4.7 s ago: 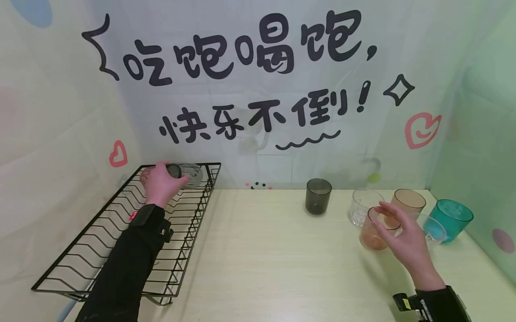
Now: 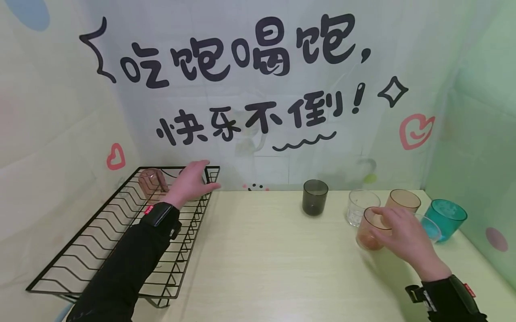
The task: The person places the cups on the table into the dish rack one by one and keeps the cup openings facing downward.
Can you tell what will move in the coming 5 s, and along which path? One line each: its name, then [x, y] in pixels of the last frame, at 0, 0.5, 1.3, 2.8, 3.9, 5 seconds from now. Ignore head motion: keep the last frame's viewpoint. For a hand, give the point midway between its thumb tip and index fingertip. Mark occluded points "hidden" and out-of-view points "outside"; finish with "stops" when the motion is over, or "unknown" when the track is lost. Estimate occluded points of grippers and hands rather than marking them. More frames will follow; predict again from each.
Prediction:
pink translucent cup: [373, 229] [373, 229] [373, 229] [372, 228] [367, 229] [350, 221]
left hand: [213, 173] [230, 187] [242, 202] [249, 212] unknown
right hand: [362, 218] [362, 219] [359, 223] [361, 230] [358, 232] [342, 227]

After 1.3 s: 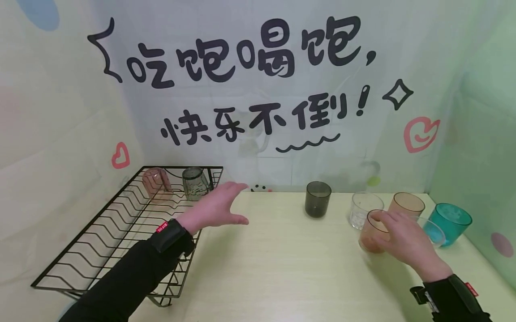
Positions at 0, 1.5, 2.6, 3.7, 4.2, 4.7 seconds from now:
pink translucent cup: [375, 232] [375, 231] [371, 231] [353, 224] [344, 220] [337, 214]
left hand: [245, 202] [253, 213] unknown
right hand: [362, 225] [364, 232] [362, 234] [345, 229] [338, 226] [334, 220]

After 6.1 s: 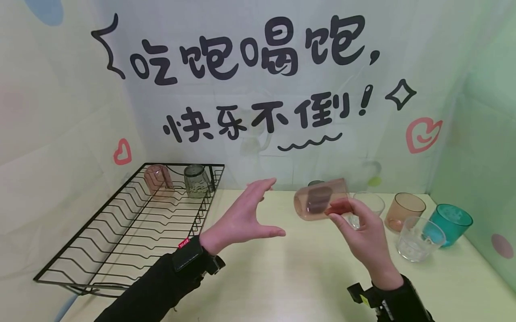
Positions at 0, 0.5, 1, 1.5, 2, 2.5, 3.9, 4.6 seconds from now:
pink translucent cup: [321, 200] [311, 202] [304, 203] [300, 205] [300, 203] [299, 203] [285, 199] [270, 196]
left hand: [277, 204] [280, 203] [282, 204] [283, 204] [284, 203] [283, 201] [270, 197] [256, 192]
right hand: [324, 209] [317, 211] [311, 214] [306, 214] [306, 213] [305, 214] [317, 213] [325, 212]

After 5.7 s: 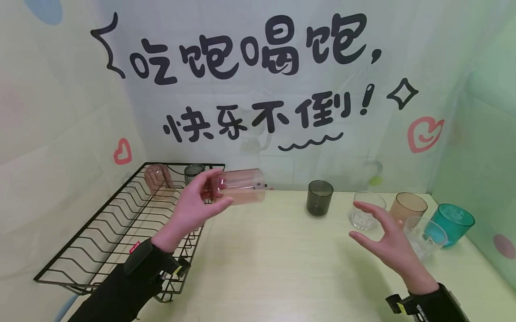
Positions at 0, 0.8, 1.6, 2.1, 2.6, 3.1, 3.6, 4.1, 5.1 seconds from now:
pink translucent cup: [238, 187] [206, 183] [185, 184] [176, 186] [167, 189] [160, 191] [155, 195] [150, 197] [145, 196]
left hand: [225, 185] [199, 181] [179, 181] [172, 183] [165, 185] [161, 188] [156, 192] [151, 189] [151, 194]
right hand: [345, 216] [356, 216] [365, 217] [372, 219] [379, 220] [383, 222] stops

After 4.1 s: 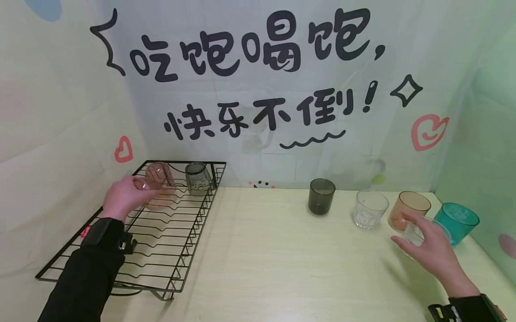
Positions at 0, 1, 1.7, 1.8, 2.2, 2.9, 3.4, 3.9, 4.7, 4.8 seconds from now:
left hand: [152, 188] [152, 193] [151, 193] [151, 193] [151, 193] [147, 183] [151, 178] [161, 171] [186, 175] [190, 176]
right hand: [388, 221] [386, 218] [371, 212] [369, 211] [365, 208] [360, 206] [357, 206] [357, 206] stops

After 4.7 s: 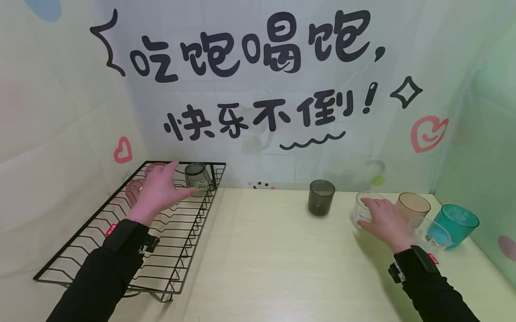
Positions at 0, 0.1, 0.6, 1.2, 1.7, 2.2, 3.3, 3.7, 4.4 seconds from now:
clear faceted glass: [368, 211] [368, 211] [369, 211] [369, 210] [369, 210] [369, 212] [353, 210] [344, 208] [329, 204]
left hand: [186, 176] [190, 176] [203, 180] [220, 188] [231, 194] [237, 197] [246, 197] [250, 198] [259, 199]
right hand: [353, 209] [353, 209] [354, 210] [357, 210] [357, 211] [358, 214] [345, 217] [338, 216] [326, 216]

